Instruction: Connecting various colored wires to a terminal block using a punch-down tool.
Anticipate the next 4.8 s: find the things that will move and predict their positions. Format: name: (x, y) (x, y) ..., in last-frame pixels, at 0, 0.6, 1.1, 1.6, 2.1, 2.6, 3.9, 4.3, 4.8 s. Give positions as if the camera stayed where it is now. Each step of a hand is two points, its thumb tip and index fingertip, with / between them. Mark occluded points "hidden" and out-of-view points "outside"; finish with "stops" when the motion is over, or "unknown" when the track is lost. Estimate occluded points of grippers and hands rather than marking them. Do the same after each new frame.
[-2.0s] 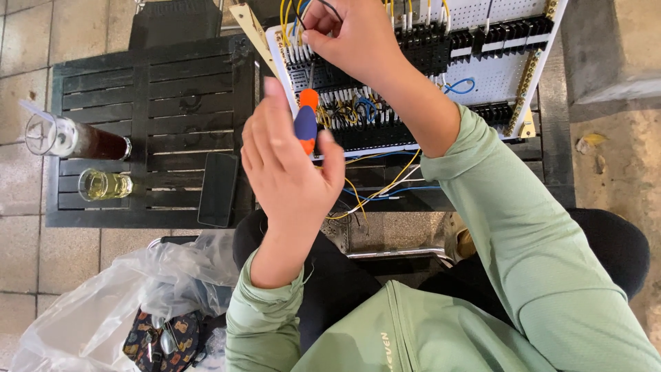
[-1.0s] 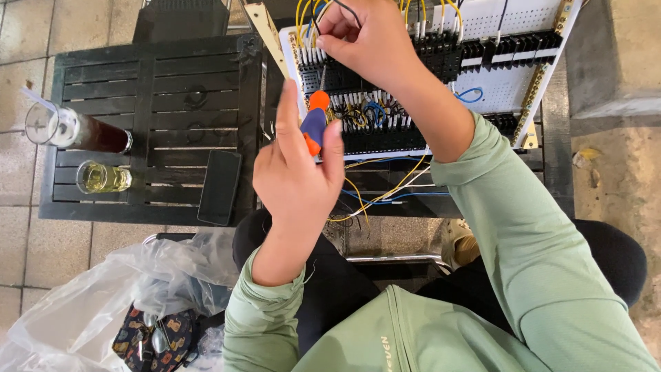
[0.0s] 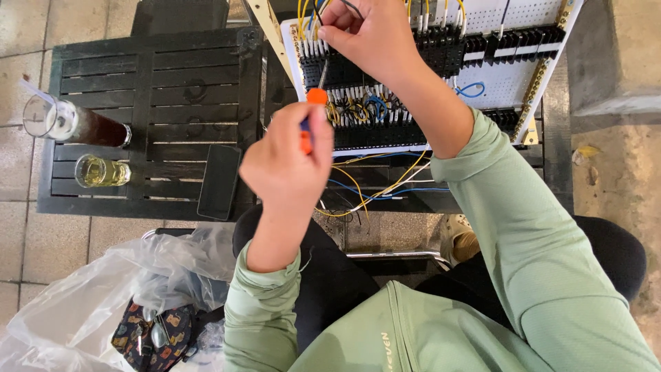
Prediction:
orange and blue screwdriver: (316, 101) (300, 104) (302, 98) (310, 96) (310, 96) (317, 94) (349, 94) (389, 92) (391, 84)
short black wire: (345, 3) (346, 6) (344, 11) (340, 11) (345, 13) (350, 6) (376, 12) (371, 10) (373, 4)
left hand: (317, 111)/(311, 111) (284, 116)/(282, 119) (290, 103)/(287, 111) (312, 108)/(296, 100) (307, 119)/(301, 89) (308, 125)/(335, 101) (347, 116)/(339, 103) (404, 116)/(411, 103) (424, 104)/(388, 91)
right hand: (324, 31)/(327, 26) (325, 30)/(328, 26) (326, 39)/(326, 34) (327, 38)/(326, 34) (324, 37)/(328, 34) (327, 37)/(329, 34) (383, 29)/(385, 20) stops

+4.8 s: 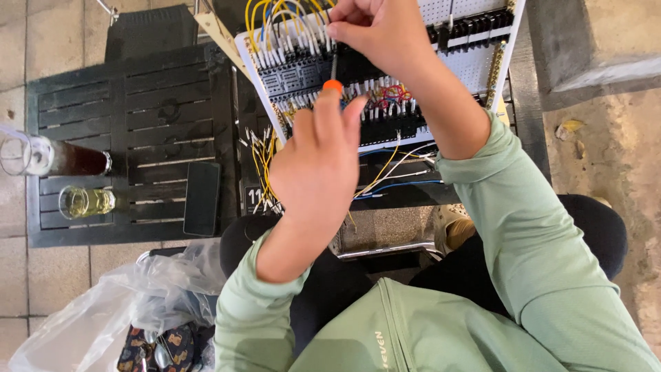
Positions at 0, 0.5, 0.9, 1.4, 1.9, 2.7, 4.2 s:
orange and blue screwdriver: (333, 87) (342, 94) (339, 92) (339, 95) (342, 98) (334, 94) (339, 108)
left hand: (367, 103)/(331, 94) (346, 124)/(329, 88) (352, 117)/(334, 93) (347, 116)/(331, 87) (357, 120)/(333, 109) (333, 116)/(325, 83) (342, 119)/(332, 100)

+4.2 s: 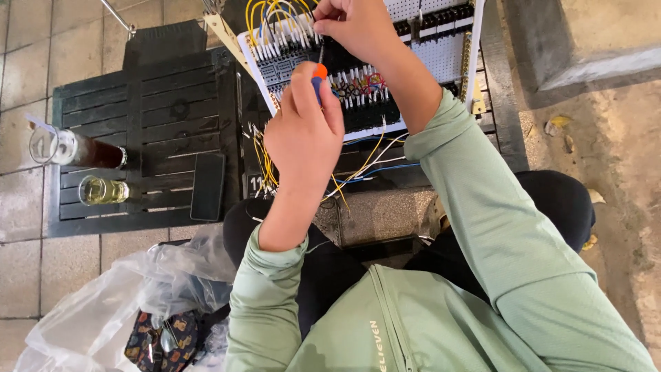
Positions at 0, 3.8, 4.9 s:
orange and blue screwdriver: (319, 75) (355, 63) hidden
short yellow wire: hidden (472, 137) (412, 115)
left hand: (322, 84)/(314, 69) (357, 79)/(338, 65) (384, 127)/(386, 121)
right hand: (316, 29)/(318, 24) (441, 110)/(439, 116) (419, 117)/(423, 115)

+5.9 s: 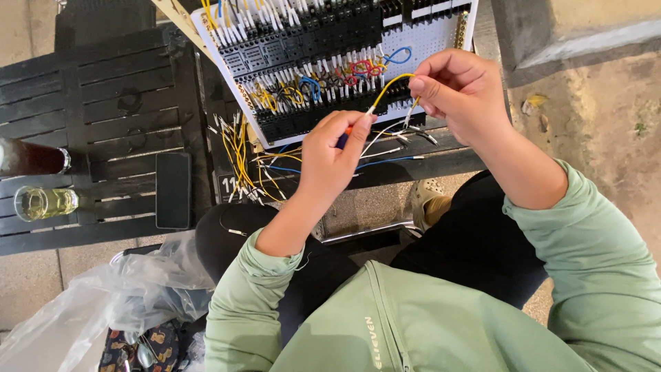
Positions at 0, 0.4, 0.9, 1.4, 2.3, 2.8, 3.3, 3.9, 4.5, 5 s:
orange and blue screwdriver: (342, 142) (340, 180) (343, 145) (355, 180) (350, 150) (337, 133) (180, 88) (221, 72) (241, 73) (232, 60)
short yellow wire: (404, 75) (392, 67) (402, 69) (399, 73) (419, 119) (430, 57) outside outside outside outside
left hand: (367, 122)/(375, 122) (357, 115)/(372, 115) (367, 123)/(379, 117) (362, 123)/(370, 109) (375, 132)/(384, 128) (346, 128)/(355, 93) (174, 105)/(139, 80) (237, 96)/(233, 83) (270, 89)/(250, 86) (245, 67)/(223, 56)
right hand: (412, 82)/(418, 83) (402, 103)/(395, 92) (390, 114)/(400, 116) (387, 120)/(398, 118) (383, 118)/(387, 121) (385, 83)/(391, 86) (242, 16)/(237, 11) (246, 14)/(250, 9) (243, 10)/outside (242, 9)/(239, 1)

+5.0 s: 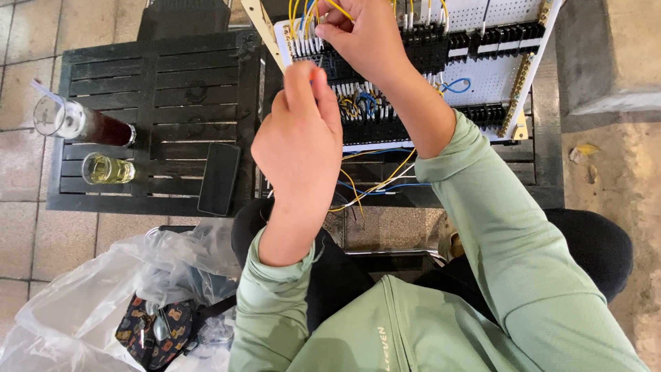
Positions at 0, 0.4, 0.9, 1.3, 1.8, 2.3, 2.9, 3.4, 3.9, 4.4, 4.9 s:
orange and blue screwdriver: (313, 72) (316, 89) (314, 87) (311, 88) (305, 86) (309, 87) (307, 85) (277, 81) (284, 86) (297, 83) (301, 92)
short yellow wire: (337, 7) (328, 7) (331, 11) (330, 10) (324, 23) (329, 22) (331, 18) (340, 19) (344, 23) (335, 25) (343, 24)
left hand: (322, 80)/(305, 68) (337, 97)/(287, 65) (314, 105)/(290, 73) (317, 103)/(272, 71) (312, 103)/(258, 61) (313, 106)/(255, 61) (302, 92)/(289, 77) (255, 93)/(260, 83) (268, 91)/(270, 85) (295, 98)/(287, 73) (308, 115)/(269, 68)
right hand: (320, 28)/(320, 21) (318, 30)/(318, 21) (320, 30)/(321, 26) (320, 29)/(320, 25) (319, 33)/(330, 35) (318, 37)/(321, 34) (318, 37)/(318, 25) (322, 33)/(323, 27) (324, 32)/(324, 33) (321, 43)/(322, 38) (320, 37)/(323, 33)

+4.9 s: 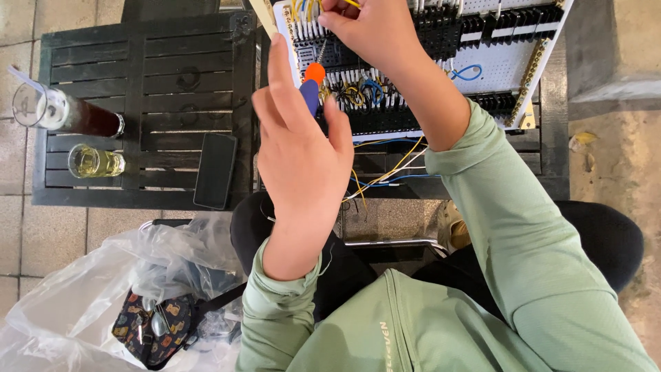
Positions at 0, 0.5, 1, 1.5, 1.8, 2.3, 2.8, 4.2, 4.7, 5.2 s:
short yellow wire: (351, 3) (353, 3) (354, 3) (338, 4) (332, 8) outside (342, 1) hidden hidden hidden
left hand: (319, 104)/(279, 51) (318, 103)/(274, 53) (336, 95)/(284, 64) (320, 92)/(261, 53) (317, 95)/(264, 49) (313, 81)/(298, 60) (295, 88)/(293, 77) (304, 85)/(303, 75) stops

